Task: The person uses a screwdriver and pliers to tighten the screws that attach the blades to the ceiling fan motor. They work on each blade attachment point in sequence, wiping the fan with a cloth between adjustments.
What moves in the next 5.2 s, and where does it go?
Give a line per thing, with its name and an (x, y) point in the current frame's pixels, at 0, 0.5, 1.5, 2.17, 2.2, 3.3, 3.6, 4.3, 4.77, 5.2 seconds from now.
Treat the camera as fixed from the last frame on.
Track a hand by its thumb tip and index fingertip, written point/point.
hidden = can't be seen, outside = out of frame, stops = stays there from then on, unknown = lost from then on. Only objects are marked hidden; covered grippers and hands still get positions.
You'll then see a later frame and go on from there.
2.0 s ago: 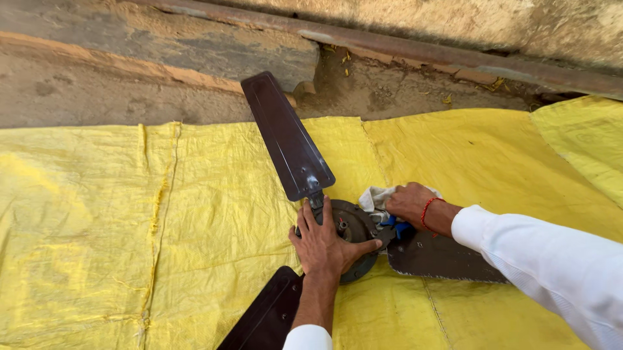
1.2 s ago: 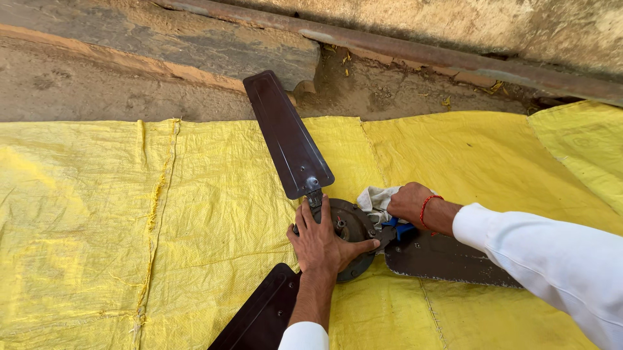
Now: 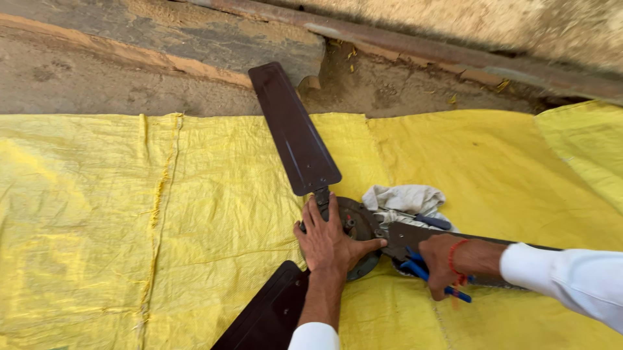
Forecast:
blue-handled pliers: (419, 266) (402, 228) (405, 231) (406, 241) (407, 239) (408, 231) (422, 273) (402, 219) (364, 192) (360, 197)
left hand: (388, 250)/(332, 195) (387, 247)/(332, 197) (387, 252)/(336, 193) (386, 251)/(337, 193) (386, 253)/(337, 194) (387, 247)/(338, 192) (389, 246)/(338, 191) (378, 222)/(316, 187) (375, 233)/(333, 190) (370, 228)/(331, 190)
right hand: (445, 296)/(454, 279) (429, 225)/(424, 214) (432, 233)/(429, 224) (446, 254)/(445, 245) (442, 247)/(440, 237) (438, 236)/(437, 227) (440, 302)/(450, 297) (427, 222)/(427, 216) (397, 200)/(392, 191) (387, 216)/(387, 198)

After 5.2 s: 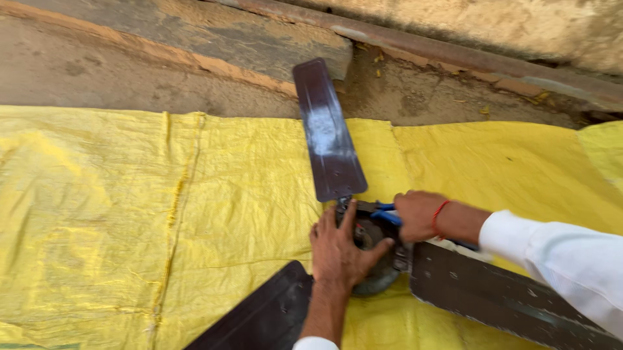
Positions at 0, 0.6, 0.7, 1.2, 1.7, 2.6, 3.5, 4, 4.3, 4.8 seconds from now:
blue-handled pliers: (381, 212) (388, 208) (388, 208) (391, 227) (394, 212) (454, 170) (458, 166) (539, 156) (517, 150) (404, 191)
off-white cloth rag: (456, 248) (456, 248) (456, 248) (456, 248) (456, 248) (434, 187) (432, 182) (494, 196) (523, 204) (520, 199)
dark-handled screwdriver: (454, 241) (454, 241) (454, 241) (454, 241) (454, 241) hidden hidden hidden hidden (393, 192)
right hand: (408, 234)/(410, 214) (422, 216)/(410, 200) (417, 216)/(406, 200) (412, 254)/(418, 228) (418, 229)/(409, 211) (464, 195)/(480, 190) (438, 186)/(463, 189) (507, 185)/(552, 179) (484, 172)/(516, 173) (388, 208)/(406, 219)

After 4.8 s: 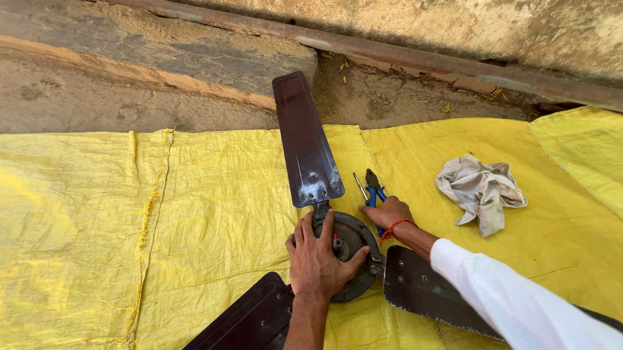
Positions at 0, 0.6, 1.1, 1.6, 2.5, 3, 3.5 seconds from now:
blue-handled pliers: (375, 192) (361, 213) (353, 221) (344, 217) (395, 189) (398, 182) (398, 182)
left hand: (368, 254)/(329, 213) (370, 256)/(310, 205) (369, 256)/(309, 207) (379, 268)/(308, 204) (378, 286)/(316, 213) (378, 283)/(311, 211) (283, 222)/(250, 193)
right hand: (362, 210)/(380, 219) (387, 229)/(383, 216) (381, 240)/(378, 217) (372, 234)/(364, 212) (387, 211)/(409, 197) (372, 205)/(386, 174) (379, 228)/(393, 188)

